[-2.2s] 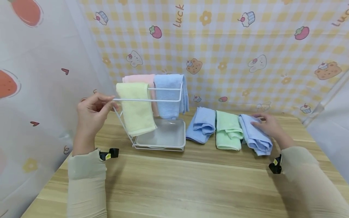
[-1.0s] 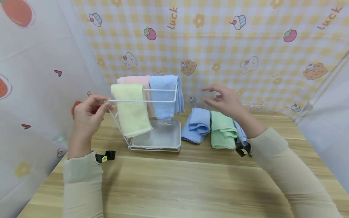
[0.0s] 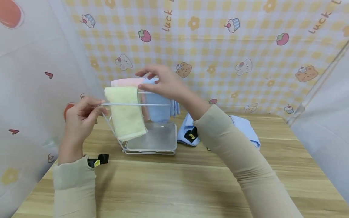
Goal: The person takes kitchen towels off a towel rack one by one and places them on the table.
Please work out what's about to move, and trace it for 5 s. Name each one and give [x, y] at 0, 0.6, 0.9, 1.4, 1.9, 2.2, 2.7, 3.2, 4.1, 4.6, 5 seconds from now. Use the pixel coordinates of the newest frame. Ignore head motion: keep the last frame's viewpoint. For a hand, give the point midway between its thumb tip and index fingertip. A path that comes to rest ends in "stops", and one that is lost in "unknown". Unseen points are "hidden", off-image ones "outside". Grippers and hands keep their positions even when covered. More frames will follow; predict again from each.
pale yellow towel: [126, 113] [126, 113] [126, 113] [130, 113] [133, 112] [132, 110] [131, 106] [141, 104] [154, 93] [165, 80] [173, 75]
right hand: [134, 81] [121, 86] [119, 93] [123, 93] [124, 92] [124, 89] [128, 84] [142, 82] [167, 72] [185, 65] [197, 62]

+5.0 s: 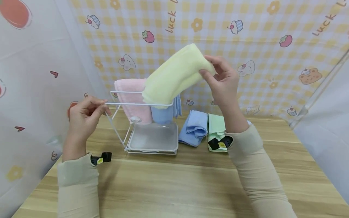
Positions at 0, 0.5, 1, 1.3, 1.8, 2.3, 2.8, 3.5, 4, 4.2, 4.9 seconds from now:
pale yellow towel: [176, 76] [196, 77] [207, 82] [214, 96] [214, 125] [205, 150] [195, 169] [191, 160] stops
right hand: [200, 64] [222, 63] [233, 70] [233, 79] [226, 104] [211, 125] [198, 139] [193, 135] [193, 135] [195, 134] [196, 118]

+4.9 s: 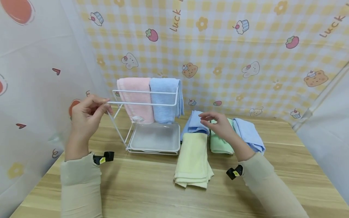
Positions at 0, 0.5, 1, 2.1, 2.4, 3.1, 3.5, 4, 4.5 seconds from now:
light blue towel: [166, 99] [166, 99] [166, 99] [165, 100] [165, 99] [166, 96] [166, 95] [166, 92] [168, 88]
right hand: [199, 119] [189, 101] [179, 80] [159, 82] [160, 82] [161, 81] [163, 78] [165, 75] [171, 71]

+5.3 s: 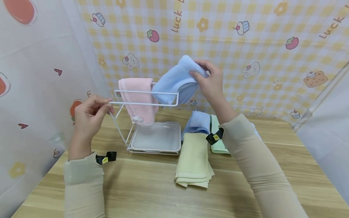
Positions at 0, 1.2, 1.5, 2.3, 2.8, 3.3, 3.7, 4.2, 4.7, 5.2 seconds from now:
light blue towel: [179, 82] [196, 75] [205, 78] [217, 99] [223, 113] [230, 128] [235, 142] [238, 164] [231, 169] [226, 162]
right hand: [190, 65] [211, 65] [219, 66] [228, 85] [234, 100] [242, 112] [244, 125] [241, 141] [230, 145] [225, 141]

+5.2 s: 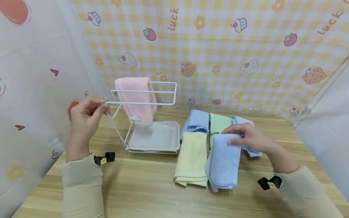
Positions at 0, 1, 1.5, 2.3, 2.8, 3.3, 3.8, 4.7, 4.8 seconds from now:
right hand: [223, 140] [217, 137] [217, 137] [217, 132] [210, 128] [201, 122] [190, 109] [160, 89] [158, 87]

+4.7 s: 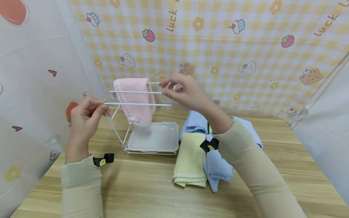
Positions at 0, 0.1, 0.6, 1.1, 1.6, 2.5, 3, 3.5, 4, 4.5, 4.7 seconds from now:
pink towel: [135, 101] [135, 101] [135, 101] [135, 101] [136, 101] [142, 101] [145, 100] [147, 100] [148, 99] [146, 97] [149, 96]
right hand: [159, 89] [156, 87] [145, 81] [141, 79] [138, 84] [143, 86] [147, 85] [147, 85] [149, 81] [151, 78] [155, 78]

